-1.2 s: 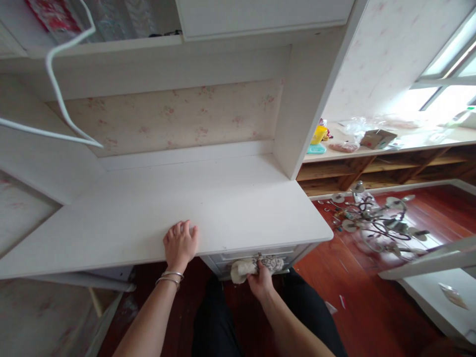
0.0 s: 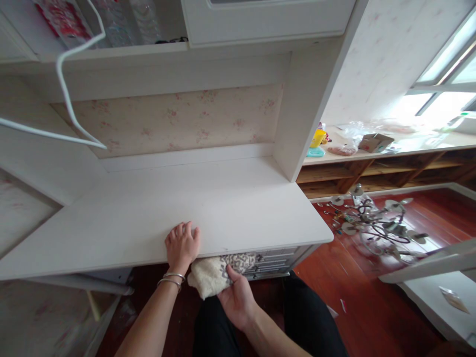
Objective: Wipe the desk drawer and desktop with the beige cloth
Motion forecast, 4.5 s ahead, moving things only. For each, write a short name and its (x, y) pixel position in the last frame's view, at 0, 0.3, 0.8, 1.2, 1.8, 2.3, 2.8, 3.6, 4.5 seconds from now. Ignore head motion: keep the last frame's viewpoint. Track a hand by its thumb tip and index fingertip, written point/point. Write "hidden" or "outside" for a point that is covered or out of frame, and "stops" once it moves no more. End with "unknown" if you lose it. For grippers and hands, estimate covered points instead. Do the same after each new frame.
beige patterned cloth: (221, 272) (230, 271) (286, 263) (289, 262) (218, 274) (265, 268) (292, 262) (261, 269) (241, 229)
right hand: (226, 265)/(219, 263) (232, 265)/(227, 262) (284, 260)/(282, 253) (289, 260)/(285, 250) (224, 271)/(218, 269) (265, 264)/(262, 259) (290, 257)/(288, 250) (258, 265)/(259, 262) (247, 224)/(246, 218)

